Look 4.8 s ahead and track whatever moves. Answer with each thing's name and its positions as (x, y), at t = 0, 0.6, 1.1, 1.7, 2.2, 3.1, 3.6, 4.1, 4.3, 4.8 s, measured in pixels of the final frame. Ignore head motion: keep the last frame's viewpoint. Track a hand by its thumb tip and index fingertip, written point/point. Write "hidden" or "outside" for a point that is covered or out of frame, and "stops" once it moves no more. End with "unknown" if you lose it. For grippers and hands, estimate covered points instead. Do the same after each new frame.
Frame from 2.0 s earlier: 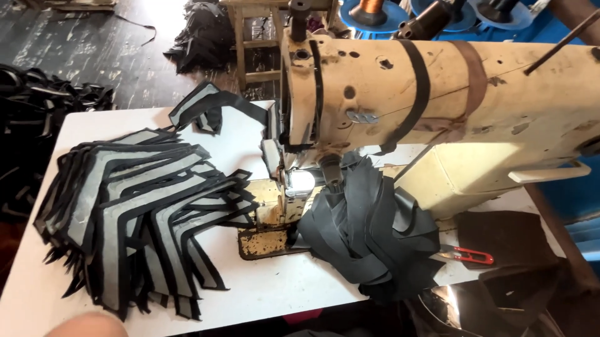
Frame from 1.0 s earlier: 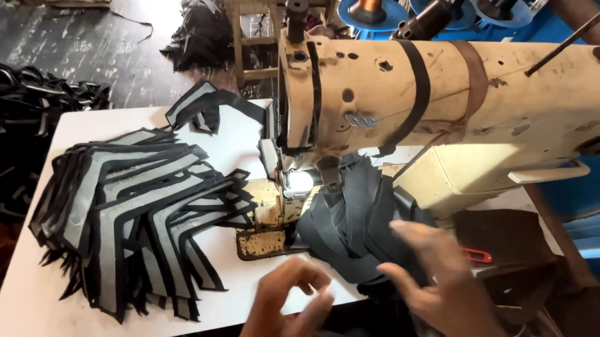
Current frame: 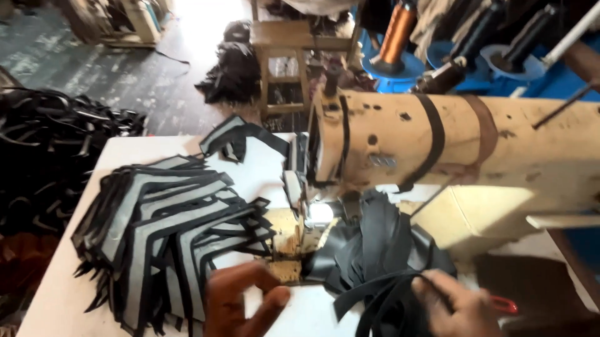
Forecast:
pile of black fabric strips: (382, 262) (374, 264) (379, 259) (377, 259) (380, 263) (379, 255) (376, 249) (380, 252) (403, 267) (395, 270)
left hand: (295, 292)/(278, 312) (350, 306)/(342, 282) (333, 285)/(319, 250) outside (351, 300)/(336, 277) outside outside/(378, 310) (351, 325)/(376, 306) (380, 253)/(403, 253) (350, 259)/(357, 240)
right hand: (421, 290)/(429, 280) (391, 290)/(399, 267) (354, 311)/(361, 301) (364, 293)/(346, 288) (425, 248)/(415, 249) (367, 297)/(342, 287) (391, 288)/(386, 253) (483, 306)/(489, 281) outside outside/(445, 318)

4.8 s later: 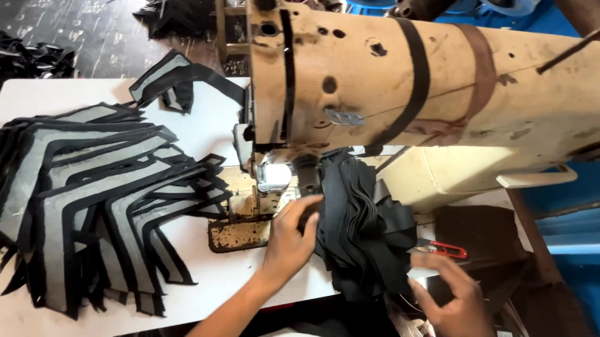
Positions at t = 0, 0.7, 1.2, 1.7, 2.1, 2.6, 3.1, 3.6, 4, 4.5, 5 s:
pile of black fabric strips: (364, 227) (356, 213) (358, 204) (341, 215) (336, 213) (346, 213) (333, 214) (310, 206) (326, 205) (323, 216) (326, 213)
left hand: (316, 219)/(323, 198) (317, 218)/(323, 204) (332, 182)/(358, 194) (329, 205)/(329, 213) (319, 192)/(322, 198) (321, 221)/(287, 183) (338, 248)/(328, 208) (399, 278)/(396, 198) (360, 262)/(346, 256) (313, 213)/(316, 221) (304, 234)/(299, 232)
right hand: (411, 289)/(412, 270) (367, 216)/(377, 211) (379, 243)/(377, 190) (321, 266)/(360, 211) (335, 261)/(354, 213) (327, 264)/(335, 220) (379, 188)/(360, 174) (440, 259)/(405, 249) (397, 263)/(389, 244) (333, 192)/(341, 168) (331, 240)/(321, 220)

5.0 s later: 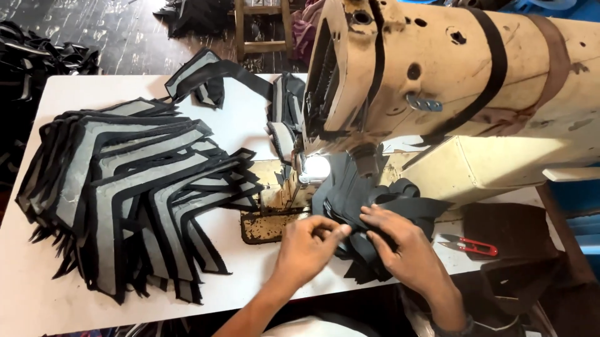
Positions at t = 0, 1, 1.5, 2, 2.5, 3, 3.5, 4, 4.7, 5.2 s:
grey and black V-shaped strip: hidden (158, 204) (207, 217) (276, 249) (294, 280) (292, 278) (290, 279) (297, 296) (292, 276) (295, 223)
black fabric strip: hidden (438, 284) (319, 236) (299, 237) (305, 284) (302, 283) (300, 282) (308, 300) (303, 278) (302, 230)
left hand: (345, 233)/(337, 232) (207, 223)/(206, 226) (238, 218)/(216, 225) (280, 232)/(294, 229) (289, 283)/(298, 268) (288, 273)/(290, 260) (285, 241)/(284, 227) (298, 226)/(288, 190) (296, 196)/(295, 168) (296, 203)/(298, 183)
right hand: (372, 241)/(362, 220) (410, 285)/(396, 268) (330, 240)/(322, 237) (305, 253)/(297, 255) (317, 290)/(312, 280) (314, 281)/(313, 284) (309, 292)/(305, 285) (313, 312)/(317, 311) (309, 286)/(307, 281) (309, 232)/(301, 225)

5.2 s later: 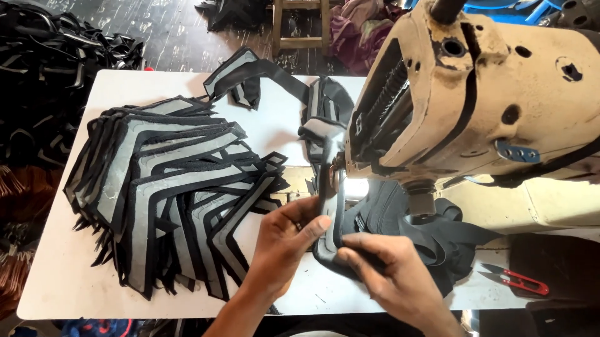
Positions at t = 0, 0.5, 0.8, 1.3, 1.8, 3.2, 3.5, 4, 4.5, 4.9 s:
grey and black V-shaped strip: (327, 249) (336, 200) (331, 177) (328, 153) (325, 134) (315, 140) stops
black fabric strip: (334, 256) (340, 208) (337, 181) (324, 158) (321, 142) hidden hidden hidden hidden hidden
grey and black V-shaped strip: (218, 240) (218, 240) (218, 240) (218, 240) (218, 240) (229, 254) (213, 238) (308, 280) (334, 302) (338, 309)
black fabric strip: hidden hidden hidden hidden hidden (420, 239) (425, 259) (343, 262) (342, 314) (345, 319)
left hand: (328, 226)/(330, 202) (328, 211)/(326, 193) (324, 206)/(326, 185) (322, 245)/(324, 234) (328, 183)/(329, 178) (247, 240)/(244, 243) (215, 220)/(232, 219) (311, 270)/(326, 278) (328, 296)/(339, 284) (325, 315)/(330, 275)
right hand: (342, 260)/(332, 251) (351, 214)/(346, 212) (337, 240)/(331, 230) (333, 270)/(324, 265) (349, 216)/(336, 233) (408, 246)/(418, 241) (445, 267)/(441, 243) (359, 279)/(351, 268) (352, 312)/(348, 310) (362, 321)/(350, 305)

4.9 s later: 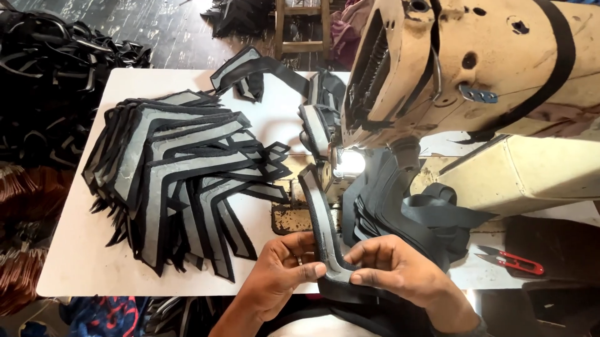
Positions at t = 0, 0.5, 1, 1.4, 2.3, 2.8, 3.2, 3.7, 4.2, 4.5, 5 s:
grey and black V-shaped strip: (335, 270) (324, 271) (330, 271) (321, 273) (326, 200) (325, 162) (316, 142) (322, 111) (313, 114) (319, 120) (319, 120)
black fabric strip: (341, 279) (330, 280) (336, 279) (329, 284) (333, 214) (332, 177) (325, 150) (320, 122) (309, 122) hidden hidden
left hand: (323, 273)/(328, 242) (324, 249)/(325, 224) (330, 214)/(328, 191) (330, 187)/(331, 174) (324, 199)/(327, 180) (322, 159)/(321, 147) (321, 197)/(323, 174) (321, 198)/(321, 193) (317, 154)/(318, 156) (279, 164)/(279, 164) (183, 198)/(180, 188)
right hand: (356, 281)/(347, 268) (338, 277)/(335, 278) (342, 292)/(337, 285) (335, 293)/(333, 289) (339, 215)/(332, 206) (341, 180)/(335, 178) (332, 212)/(327, 200) (329, 218)/(321, 217) (337, 184)/(329, 196) (392, 210)/(402, 209) (401, 225)/(413, 226)

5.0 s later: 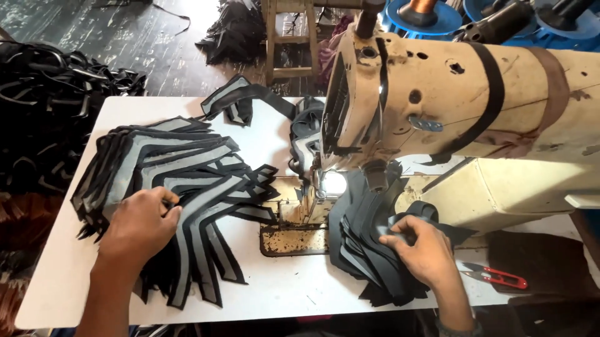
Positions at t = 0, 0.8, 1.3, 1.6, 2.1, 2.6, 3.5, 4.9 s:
grey and black V-shaped strip: (185, 217) (278, 241) (313, 274) (309, 284) (303, 303) (302, 296) (311, 206) (311, 135)
black fabric strip: (392, 232) (313, 232) (317, 286) (313, 298) (312, 307) (307, 307) (318, 215) (306, 141)
left hand: (173, 215)/(171, 206) (275, 225)/(285, 223) (308, 251)/(314, 244) (307, 261)/(309, 247) (302, 231)/(301, 202) (310, 201)/(312, 184) (313, 216)/(313, 203) (304, 195)/(309, 190)
right hand: (384, 240)/(396, 241) (332, 247)/(320, 233) (331, 275)/(328, 278) (322, 288)/(320, 287) (314, 315)/(317, 316) (314, 300)/(312, 297) (324, 214)/(319, 206) (317, 216)/(307, 217)

